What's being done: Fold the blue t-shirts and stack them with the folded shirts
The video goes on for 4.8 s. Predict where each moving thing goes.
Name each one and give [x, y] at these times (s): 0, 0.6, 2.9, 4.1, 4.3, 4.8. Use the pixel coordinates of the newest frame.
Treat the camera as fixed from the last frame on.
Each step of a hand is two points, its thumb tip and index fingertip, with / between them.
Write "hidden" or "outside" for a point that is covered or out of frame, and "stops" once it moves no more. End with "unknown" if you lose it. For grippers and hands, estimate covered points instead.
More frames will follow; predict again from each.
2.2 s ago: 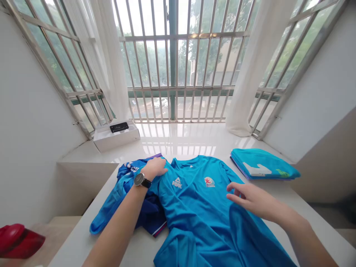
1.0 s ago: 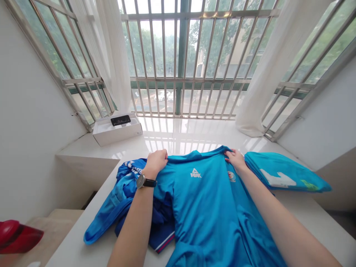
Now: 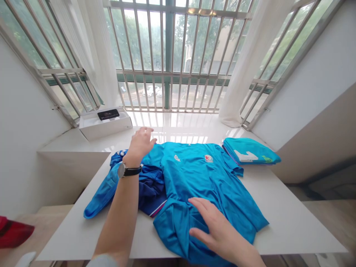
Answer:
turquoise t-shirt with white logo and red star badge: [203, 194] [203, 200] [202, 216] [186, 200] [187, 199] [191, 201]
left hand: [155, 138]/[154, 131] [182, 244]/[182, 205] [150, 189]/[151, 183] [129, 155]/[131, 150] [132, 156]/[131, 151] [213, 167]/[207, 160]
right hand: [192, 233]/[188, 202] [218, 189]/[222, 179] unknown

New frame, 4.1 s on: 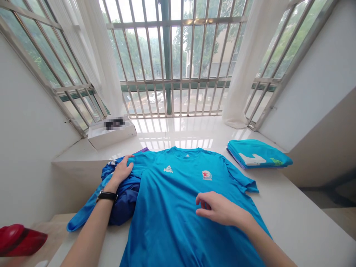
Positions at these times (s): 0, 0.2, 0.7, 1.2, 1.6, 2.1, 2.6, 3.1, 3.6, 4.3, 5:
turquoise t-shirt with white logo and red star badge: [190, 208] [191, 207] [197, 208] [196, 208] [194, 205] [195, 199] [193, 193] [193, 193] [192, 191] [192, 195] [191, 200]
left hand: [133, 163]/[134, 157] [135, 163]/[135, 158] [216, 172]/[210, 165] [228, 184]/[222, 169] [229, 183]/[220, 168] [224, 175]/[219, 163] [214, 156]/[213, 158] [214, 166]/[217, 157] [219, 170]/[221, 164] [215, 170]/[215, 161] [213, 170]/[215, 161]
right hand: [199, 208]/[199, 207] [231, 180]/[231, 183] [242, 177]/[244, 178] [262, 165]/[263, 168] [250, 170]/[252, 175] [263, 163]/[259, 163] [223, 149]/[220, 150] [226, 163]/[222, 162] [226, 159]/[227, 163] [231, 157]/[230, 157] [237, 202]/[234, 196]

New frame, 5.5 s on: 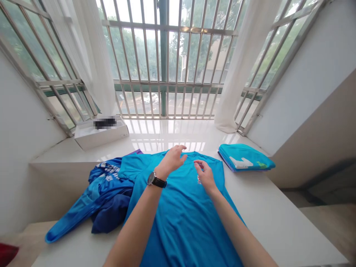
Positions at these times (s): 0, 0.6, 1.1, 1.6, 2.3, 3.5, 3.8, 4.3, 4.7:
turquoise t-shirt with white logo and red star badge: [182, 209] [182, 211] [183, 214] [184, 208] [184, 203] stops
left hand: [186, 155]/[187, 149] [126, 172]/[118, 170] [150, 162]/[155, 155] [154, 165]/[161, 162] [159, 175]/[170, 163] [176, 164]/[172, 166] [175, 166]/[171, 168] [175, 161]/[172, 164] [175, 159]/[175, 164]
right hand: [195, 163]/[194, 163] [189, 166]/[186, 170] [188, 167]/[186, 171] [185, 170]/[184, 174] [168, 193]/[164, 191] [169, 193]/[165, 188] [170, 190]/[166, 190] [170, 188]/[167, 188] [171, 189]/[169, 193]

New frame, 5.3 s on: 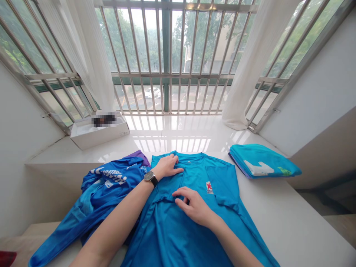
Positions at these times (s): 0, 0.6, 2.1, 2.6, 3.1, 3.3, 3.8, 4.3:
turquoise t-shirt with white logo and red star badge: [192, 211] [192, 212] [190, 207] [189, 202] [191, 205] stops
left hand: [183, 170]/[177, 164] [180, 170]/[175, 168] [165, 154]/[165, 154] [165, 156]/[164, 156] [164, 155]/[164, 155] [161, 157]/[159, 158] [158, 159]/[155, 161] [157, 159]/[153, 159]
right hand: [176, 200]/[171, 198] [176, 200]/[173, 204] [199, 159]/[199, 160] [207, 154]/[206, 155] [190, 156]/[189, 156] [181, 163]/[179, 160] [182, 162]/[181, 163] [183, 161]/[183, 162]

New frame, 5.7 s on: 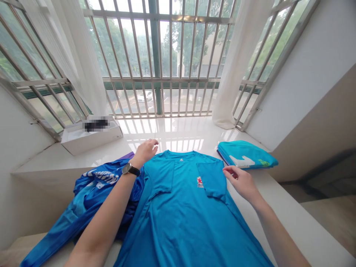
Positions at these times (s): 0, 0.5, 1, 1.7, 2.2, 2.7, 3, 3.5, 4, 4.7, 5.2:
turquoise t-shirt with white logo and red star badge: [186, 211] [183, 207] stops
left hand: [157, 146]/[158, 144] [203, 160]/[200, 160] [202, 163]/[201, 163] [206, 164]/[205, 162] [207, 160]/[205, 162] [205, 163]/[203, 163] [207, 162]/[203, 161] [203, 167]/[201, 162] [202, 166]/[201, 161] [202, 163]/[202, 160] [203, 168]/[197, 170]
right hand: [224, 171]/[222, 171] [213, 194]/[209, 194] [214, 192]/[210, 192] [211, 196]/[209, 192] [211, 194]/[208, 195] [210, 193]/[207, 192] [212, 190]/[209, 189] [216, 188]/[212, 186] [212, 189]/[207, 183] [209, 192]/[203, 187] [214, 188]/[210, 185]

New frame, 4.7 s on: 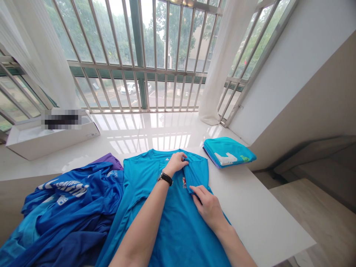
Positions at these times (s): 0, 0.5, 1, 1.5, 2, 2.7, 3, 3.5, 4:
turquoise t-shirt with white logo and red star badge: [167, 210] [167, 209] [167, 209] [167, 209] [167, 208] [167, 208] [170, 208] [169, 199] [169, 198]
left hand: [188, 163]/[187, 159] [189, 169]/[182, 170] [189, 164]/[186, 166] [192, 178]/[186, 175] [191, 167]/[185, 168] [187, 166]/[182, 164] [187, 168]/[183, 166] [184, 169]/[186, 164] [184, 169]/[185, 164]
right hand: [195, 194]/[188, 189] [200, 190]/[195, 187] [197, 191]/[195, 191] [195, 194]/[192, 192] [192, 197]/[188, 197] [196, 193]/[193, 192] [210, 185]/[207, 181] [203, 155]/[198, 153] [205, 162]/[201, 162]

